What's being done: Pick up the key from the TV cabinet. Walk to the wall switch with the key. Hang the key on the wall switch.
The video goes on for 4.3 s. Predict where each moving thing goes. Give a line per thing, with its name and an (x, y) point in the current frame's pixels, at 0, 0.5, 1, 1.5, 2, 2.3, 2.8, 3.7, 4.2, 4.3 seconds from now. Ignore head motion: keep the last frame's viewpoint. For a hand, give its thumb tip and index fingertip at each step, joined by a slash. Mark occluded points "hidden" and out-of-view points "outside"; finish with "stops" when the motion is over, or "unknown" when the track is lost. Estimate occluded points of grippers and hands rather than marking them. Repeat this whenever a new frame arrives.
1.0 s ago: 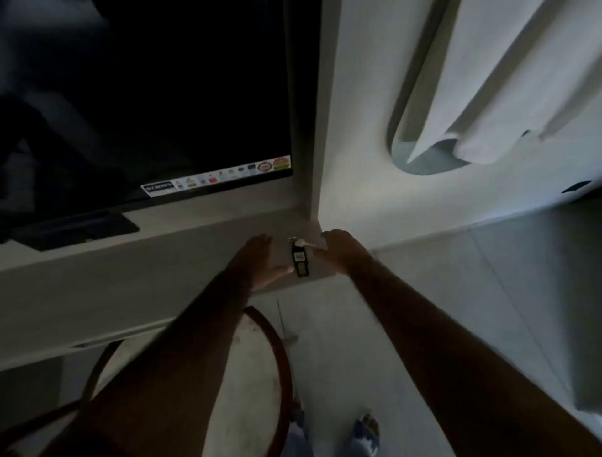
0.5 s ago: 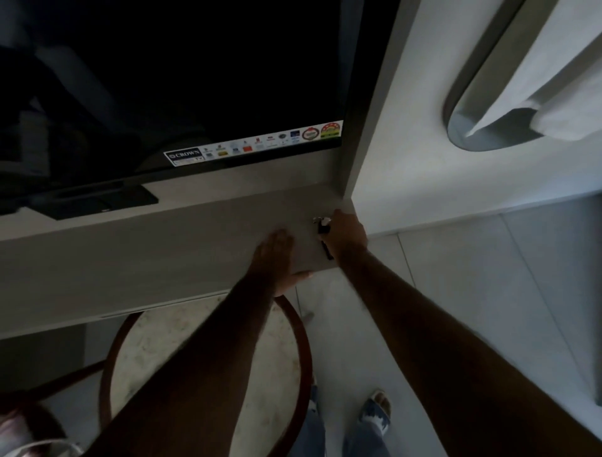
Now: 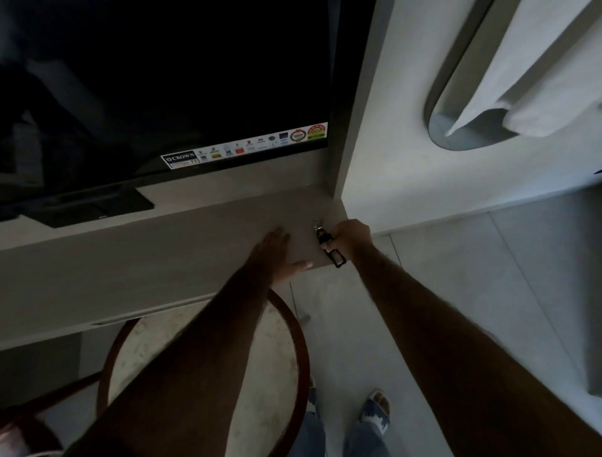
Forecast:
key with black tag: (328, 244) (410, 219) outside outside hidden hidden outside outside outside outside
left hand: (310, 260)/(287, 229) (374, 233)/(344, 188) (584, 199)/(519, 136) outside outside outside outside outside outside outside
right hand: (320, 243)/(331, 237) (408, 224)/(404, 209) outside outside unknown

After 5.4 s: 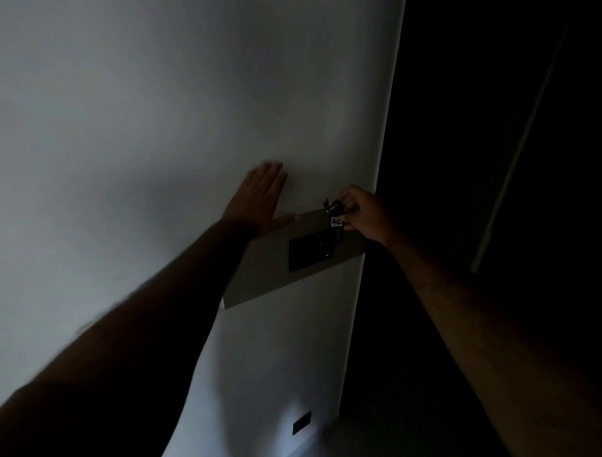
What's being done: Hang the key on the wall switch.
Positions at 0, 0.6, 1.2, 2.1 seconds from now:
key with black tag: (337, 221) (338, 211) (330, 208) (333, 219)
left hand: (296, 215)/(279, 172) (300, 204)/(272, 165) (305, 198)/(274, 159) (313, 198)/(284, 162)
right hand: (343, 220)/(340, 205) (344, 210)/(337, 195) (334, 206)/(331, 193) (335, 216)/(333, 204)

